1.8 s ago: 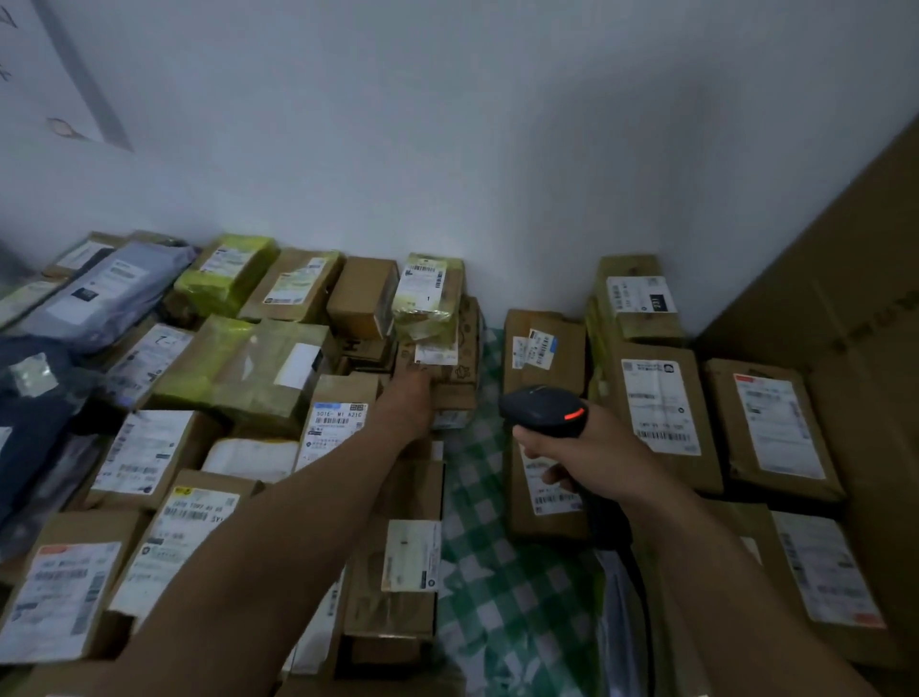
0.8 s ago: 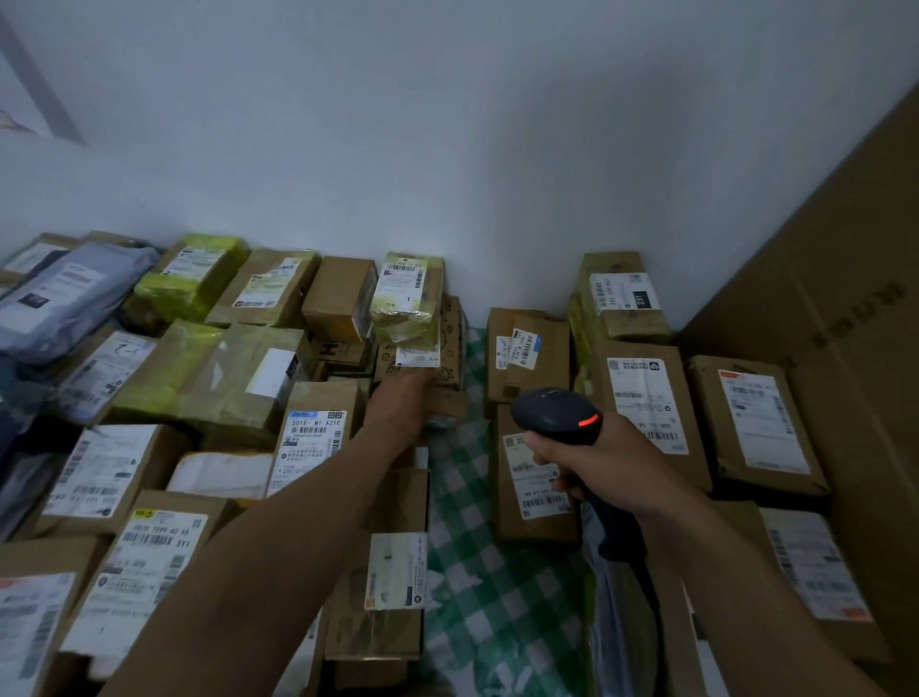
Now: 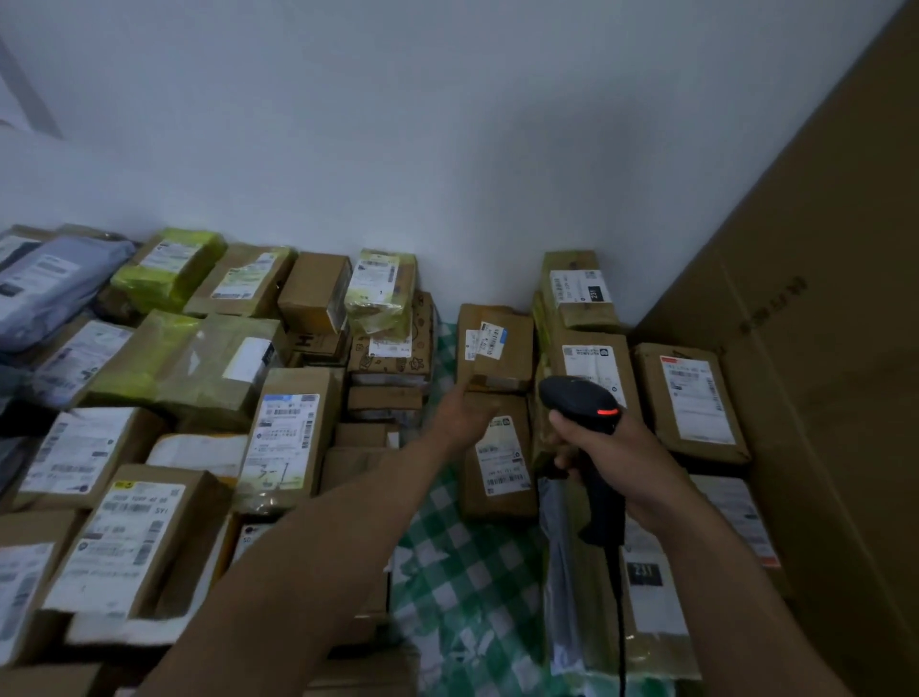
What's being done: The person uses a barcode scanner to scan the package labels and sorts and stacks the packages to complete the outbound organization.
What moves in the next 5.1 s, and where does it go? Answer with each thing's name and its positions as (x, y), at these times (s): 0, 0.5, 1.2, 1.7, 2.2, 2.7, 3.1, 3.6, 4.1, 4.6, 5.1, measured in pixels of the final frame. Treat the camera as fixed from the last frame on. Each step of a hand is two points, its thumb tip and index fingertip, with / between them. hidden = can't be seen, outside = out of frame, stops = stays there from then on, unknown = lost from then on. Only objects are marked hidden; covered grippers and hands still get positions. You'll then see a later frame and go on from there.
black barcode scanner: (584, 414) (594, 414) (599, 413) (604, 534) (610, 601) (555, 645) (551, 627) (550, 549) (501, 447) (515, 442) (533, 441)
small brown box with blue and white label: (495, 346) (500, 345) (498, 381) (494, 586) (491, 624) (442, 519) (444, 506) (406, 440) (386, 365) (385, 371) (376, 372)
left hand: (500, 405)/(496, 391) (510, 386)/(491, 365) (468, 420)/(441, 391) (409, 554)/(392, 526) (443, 650)/(399, 570) (410, 554)/(372, 500) (412, 543)/(374, 491) (391, 482)/(356, 438) (386, 387)/(353, 373) (376, 412)/(347, 392) (404, 407)/(389, 412)
right hand: (548, 417)/(548, 417) (564, 411)/(563, 419) (566, 411)/(563, 428) (559, 526)/(573, 496) (557, 597)/(570, 578) (504, 668)/(506, 615) (499, 654)/(501, 593) (509, 564)/(509, 542) (465, 454)/(474, 435) (481, 452)/(487, 441) (498, 452)/(503, 448)

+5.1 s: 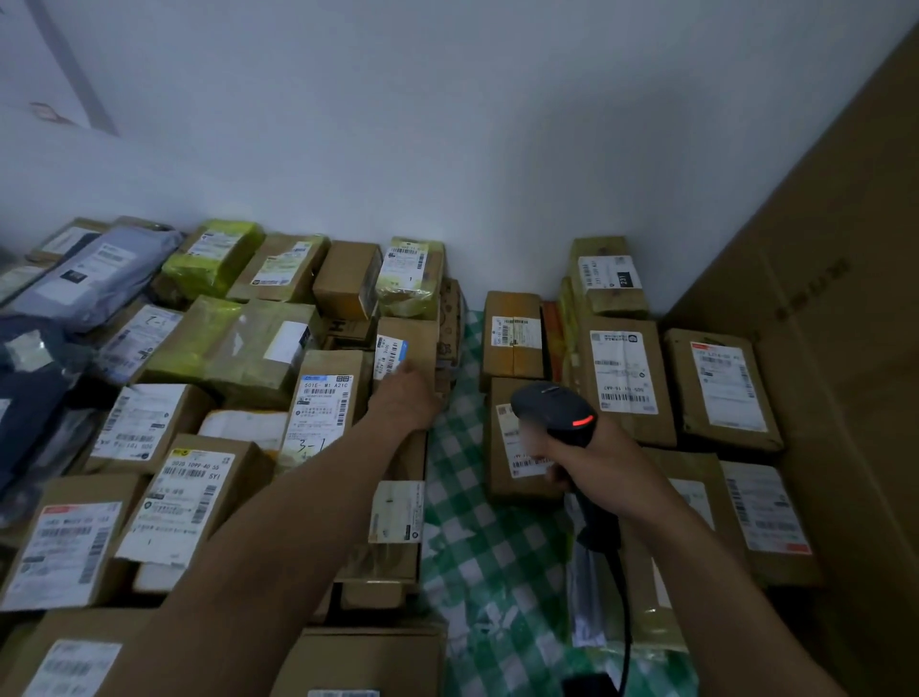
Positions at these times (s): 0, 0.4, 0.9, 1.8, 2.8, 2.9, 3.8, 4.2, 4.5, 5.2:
black barcode scanner: (559, 420) (624, 442) (630, 453) (610, 497) (564, 637) (560, 631) (437, 663) (446, 650) (498, 603) (603, 383)
long brown box with large white label: (520, 441) (526, 439) (530, 436) (478, 495) (393, 436) (390, 439) outside outside outside hidden
left hand: (432, 389)/(418, 394) (523, 458)/(508, 424) (528, 474)/(496, 431) (513, 562)/(410, 453) (432, 502)/(326, 405) (430, 503)/(322, 406) outside outside/(284, 627) outside/(320, 585) (518, 387)/(505, 367)
right hand: (524, 429)/(529, 426) (589, 441)/(590, 444) (600, 448)/(602, 478) (571, 510)/(573, 487) (505, 671)/(521, 607) (505, 667)/(517, 606) outside/(404, 616) (400, 694)/(407, 617) (452, 636)/(458, 568) (570, 383)/(576, 391)

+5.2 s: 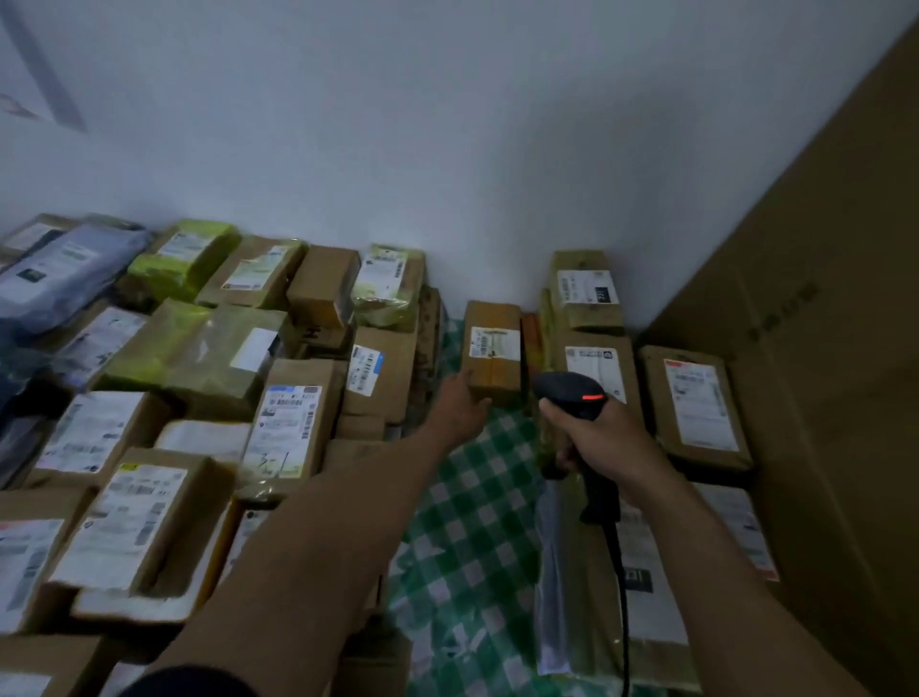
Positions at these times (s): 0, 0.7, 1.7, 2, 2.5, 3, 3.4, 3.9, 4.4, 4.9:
black barcode scanner: (574, 401) (570, 389) (507, 500) (436, 581) (455, 583) (552, 582) (606, 546) (643, 530) (632, 511) (626, 494)
brown box with orange tape: (492, 349) (497, 348) (401, 429) (355, 461) (366, 465) (433, 483) (439, 484) (494, 505) (493, 492) (489, 397)
left hand: (493, 400)/(481, 380) (489, 373)/(468, 362) (415, 557)/(362, 456) (328, 549)/(288, 447) (319, 511)/(304, 410) (392, 523)/(368, 425) (409, 541)/(356, 453) (480, 538)/(437, 479) (502, 548)/(472, 492) (493, 450)/(477, 411)
right hand: (540, 401)/(547, 408) (542, 389)/(546, 404) (452, 511)/(466, 481) (377, 601)/(398, 546) (401, 647)/(433, 530) (513, 653)/(524, 541) (572, 597)/(578, 515) (608, 561)/(611, 509) (601, 532)/(611, 491) (598, 513)/(609, 475)

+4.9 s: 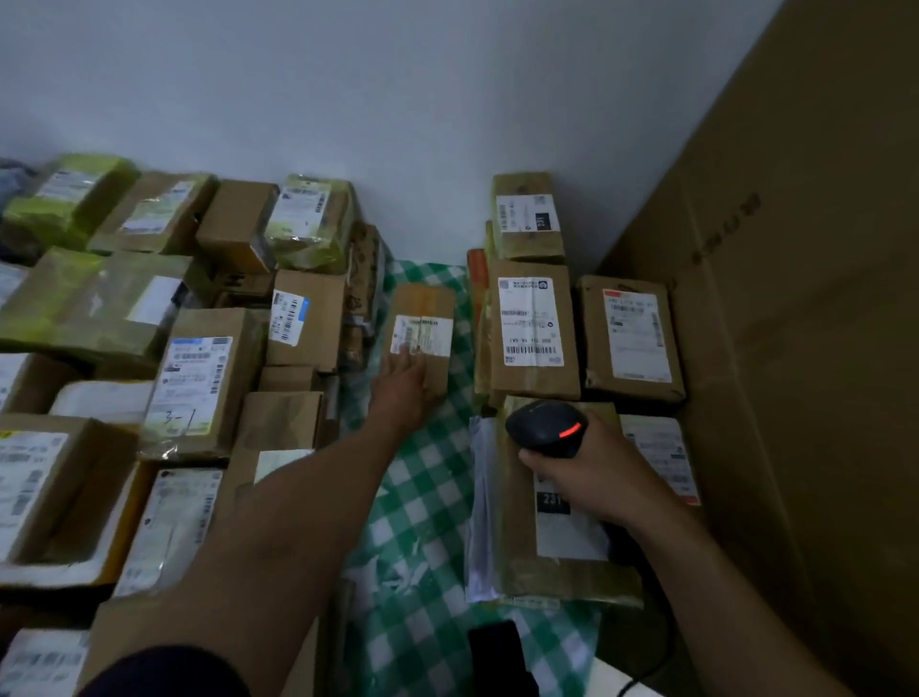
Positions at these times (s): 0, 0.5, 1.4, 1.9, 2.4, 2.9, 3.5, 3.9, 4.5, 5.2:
black barcode scanner: (550, 431) (551, 427) (556, 439) (561, 441) (521, 470) (465, 501) (450, 516) (455, 505) (522, 472) (525, 458)
brown box with orange tape: (419, 339) (416, 279) (385, 353) stops
brown box with white barcode label: (530, 328) (530, 328) (486, 326) (453, 323) (383, 406) (328, 374) (311, 367) (315, 375) (398, 443) (386, 430)
left hand: (434, 394)/(417, 356) (435, 339)/(418, 311) (499, 409)/(481, 376) (477, 412)/(417, 350) (435, 525)/(349, 411) (373, 449)/(291, 376) (356, 436)/(270, 368) (356, 439)/(270, 371) (399, 479)/(389, 444) (411, 492)/(428, 436)
right hand: (518, 452)/(536, 413) (520, 449)/(535, 406) (528, 461)/(536, 432) (532, 459)/(542, 437) (476, 505)/(487, 451) (422, 536)/(434, 469) (404, 551)/(414, 493) (410, 542)/(423, 479) (478, 505)/(496, 438) (489, 483)/(511, 435)

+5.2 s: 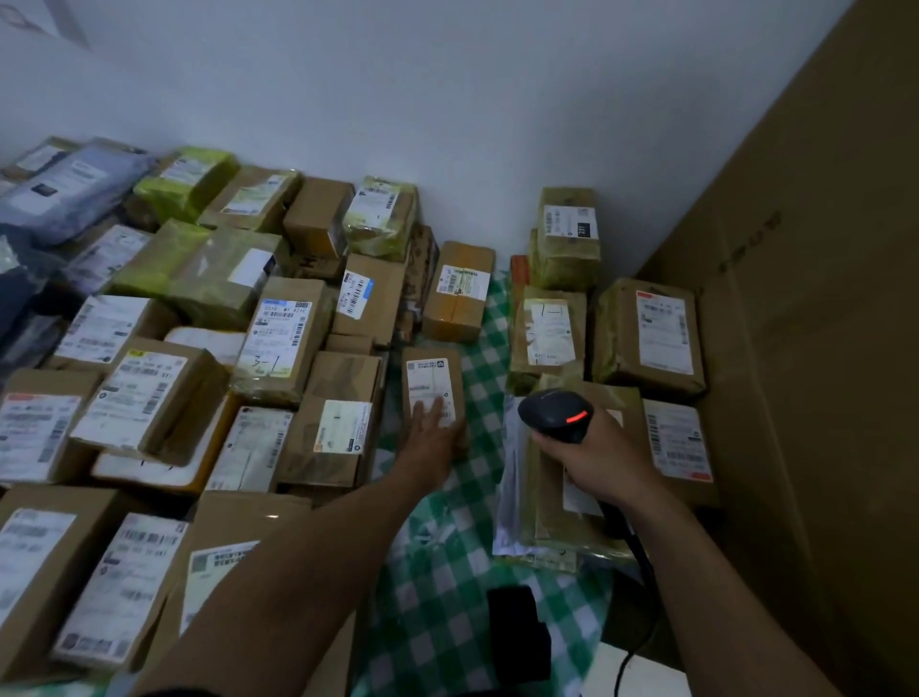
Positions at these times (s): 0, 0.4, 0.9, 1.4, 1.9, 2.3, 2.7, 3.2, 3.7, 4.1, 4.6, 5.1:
black barcode scanner: (559, 418) (562, 417) (641, 445) (638, 463) (609, 431) (591, 417) (589, 415) (593, 417) (569, 431) (566, 425) (563, 432) (577, 438)
brown box with white barcode label: (432, 397) (426, 369) (430, 396) stops
yellow-taped box with 231 label: (586, 471) (586, 471) (586, 471) (573, 461) (504, 389) (479, 361) (483, 368) (428, 439) (458, 497) (453, 516) (457, 484) (456, 489)
left hand: (447, 457)/(465, 410) (426, 423)/(439, 387) (556, 462)/(520, 434) (552, 511)/(517, 451) (513, 474)/(431, 372) (481, 431)/(410, 340) (478, 434)/(409, 338) (430, 489)/(382, 397) (458, 487)/(441, 454) (445, 519)/(440, 495) (450, 479)/(417, 428) (476, 477)/(456, 444)
right hand: (529, 431)/(546, 403) (531, 428)/(546, 401) (605, 455)/(629, 431) (599, 471)/(623, 441) (569, 449)/(582, 402) (547, 431)/(556, 396) (546, 430)/(554, 392) (555, 428)/(563, 396) (536, 440)/(547, 408) (534, 437)/(540, 411) (529, 444)/(541, 412) (544, 451)/(555, 419)

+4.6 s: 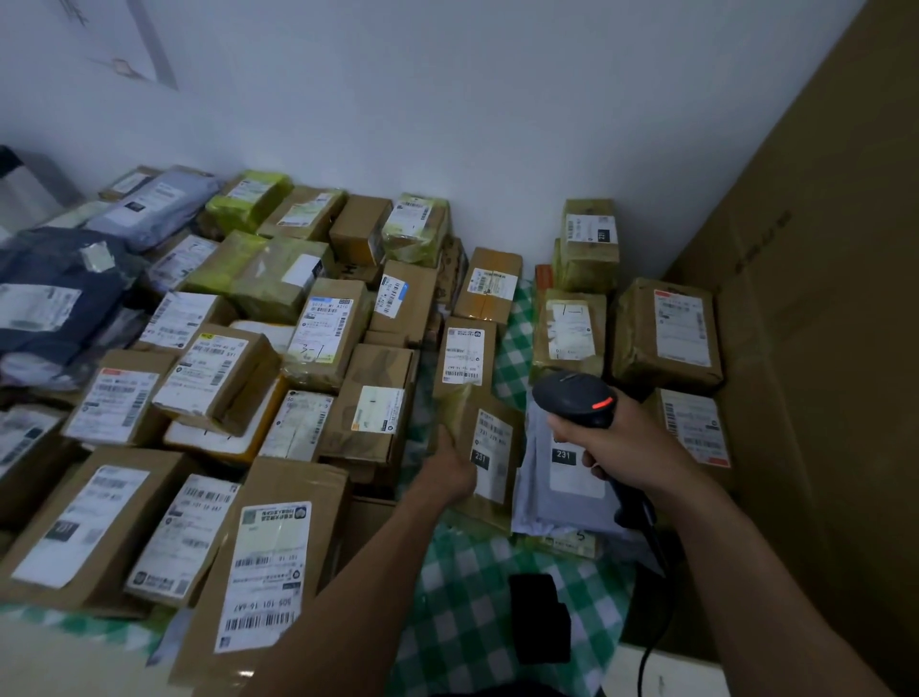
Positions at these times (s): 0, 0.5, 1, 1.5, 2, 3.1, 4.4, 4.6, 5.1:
black barcode scanner: (579, 404) (592, 410) (594, 423) (612, 432) (639, 452) (622, 411) (586, 395) (583, 370) (573, 329)
yellow-taped box with 231 label: (481, 456) (480, 460) (464, 458) (448, 469) stops
flat gray mailer with 231 label: (574, 470) (574, 470) (574, 470) (574, 470) (578, 460) (531, 411) (476, 383) (462, 361) (490, 288)
left hand: (475, 461)/(444, 415) (500, 462)/(481, 434) (511, 492)/(460, 427) (494, 478)/(456, 430) (545, 454)/(539, 459) (510, 426)/(497, 395) (453, 393)/(444, 370) (446, 359)/(442, 351) (471, 293)/(471, 292)
right hand: (547, 413)/(559, 388) (560, 420)/(572, 395) (565, 433)/(573, 409) (583, 445)/(592, 435) (603, 459)/(615, 438) (588, 419)/(601, 400) (554, 400)/(555, 386) (552, 378)/(556, 364) (547, 334)/(553, 332)

